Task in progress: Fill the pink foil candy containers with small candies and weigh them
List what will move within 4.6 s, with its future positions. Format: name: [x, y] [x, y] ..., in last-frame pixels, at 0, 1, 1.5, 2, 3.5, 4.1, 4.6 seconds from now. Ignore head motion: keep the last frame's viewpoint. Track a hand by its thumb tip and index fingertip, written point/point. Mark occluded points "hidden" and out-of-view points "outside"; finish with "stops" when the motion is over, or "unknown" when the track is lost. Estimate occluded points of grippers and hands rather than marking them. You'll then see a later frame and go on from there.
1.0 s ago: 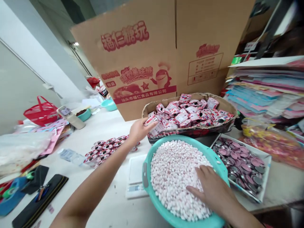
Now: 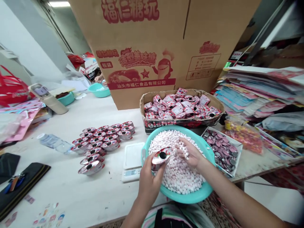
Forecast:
pink foil candy container: [161, 158] [176, 160] [176, 159] [176, 160] [174, 159] [173, 159] [171, 162]
left hand: [163, 164]/[160, 154] [180, 166]/[178, 153] [181, 164]/[179, 153] [181, 165]/[179, 153] [180, 163]/[177, 151] [179, 162]/[176, 151] [175, 171]/[170, 156]
right hand: [178, 139]/[179, 144] [180, 134]/[182, 140] [181, 132]/[183, 141] [180, 132]/[187, 146] [176, 137]/[186, 153] [177, 145]/[179, 157] [178, 153]/[175, 152]

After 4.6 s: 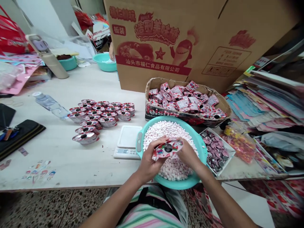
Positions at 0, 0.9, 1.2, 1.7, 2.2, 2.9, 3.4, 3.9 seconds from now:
pink foil candy container: [168, 149] [157, 145] [157, 145] hidden hidden [170, 153] stops
left hand: [169, 158]/[168, 144] [159, 152]/[154, 141] [159, 151]/[154, 141] unknown
right hand: [174, 143]/[171, 142] [161, 154]/[165, 152] [170, 141]/[173, 148] [192, 130]/[194, 130] unknown

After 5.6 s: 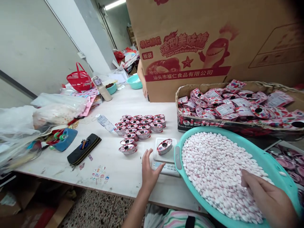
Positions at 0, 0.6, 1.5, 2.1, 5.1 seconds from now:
pink foil candy container: [164, 147] [164, 147] [164, 147] [163, 149] [158, 128]
left hand: [161, 162]/[152, 150] [154, 177]/[151, 168] [155, 178]/[152, 169] [153, 181]/[150, 172] [204, 119]/[194, 108]
right hand: [240, 176]/[244, 186] [234, 174]/[239, 187] [220, 161]/[225, 174] [161, 146]/[161, 146] unknown

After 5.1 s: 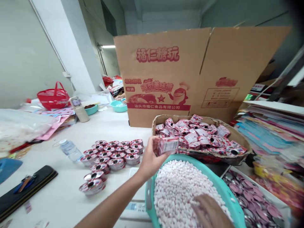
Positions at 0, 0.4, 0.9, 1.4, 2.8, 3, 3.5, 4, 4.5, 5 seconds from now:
pink foil candy container: [166, 146] [133, 191] hidden hidden [185, 199] [184, 199] [182, 199] stops
left hand: [169, 151]/[162, 140] [135, 193]/[132, 181] unknown

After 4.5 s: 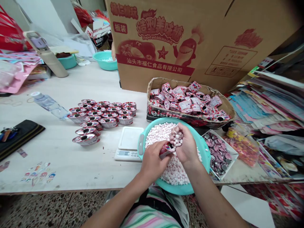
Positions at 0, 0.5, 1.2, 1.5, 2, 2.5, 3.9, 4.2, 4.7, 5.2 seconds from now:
pink foil candy container: [167, 149] [167, 149] [167, 149] [167, 149] [168, 149] [165, 148] [160, 148] [162, 151] [170, 155] [171, 155]
left hand: [169, 155]/[169, 143] [171, 154]/[170, 142] [171, 155]/[170, 142] [172, 155]/[170, 141] [172, 155]/[171, 142] [171, 153]/[170, 143] [163, 152]/[159, 141] [163, 156]/[161, 144] [171, 162]/[170, 149] [171, 161]/[172, 148]
right hand: [179, 123]/[179, 132] [180, 123]/[181, 136] [181, 125]/[179, 139] [179, 127]/[177, 141] [185, 130]/[181, 143] [176, 138]/[169, 147] [164, 154]/[166, 148] [169, 150]/[170, 152] [188, 132]/[188, 136] [190, 129]/[188, 137]

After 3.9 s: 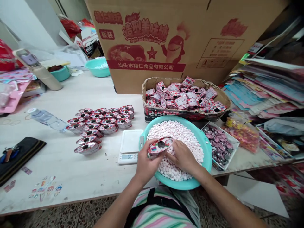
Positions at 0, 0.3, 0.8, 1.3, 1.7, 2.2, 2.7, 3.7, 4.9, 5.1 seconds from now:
pink foil candy container: [160, 147] [162, 150] [171, 152] [172, 152] [169, 153] [169, 152] [169, 152] [171, 145] [163, 138] [162, 136]
left hand: [164, 150]/[158, 140] [164, 154]/[161, 143] [172, 158]/[170, 146] [173, 158]/[172, 145] [172, 159]/[171, 146] [172, 157]/[170, 144] [173, 157]/[171, 144] [173, 151]/[171, 139] [159, 140]/[165, 131] [162, 140]/[162, 130]
right hand: [166, 152]/[168, 145] [170, 148]/[171, 149] [185, 127]/[186, 131] [187, 125]/[186, 132] [181, 126]/[180, 134] [179, 123]/[179, 131] [178, 124]/[178, 135] [207, 128]/[209, 139] [200, 138]/[198, 146] [200, 138]/[198, 147]

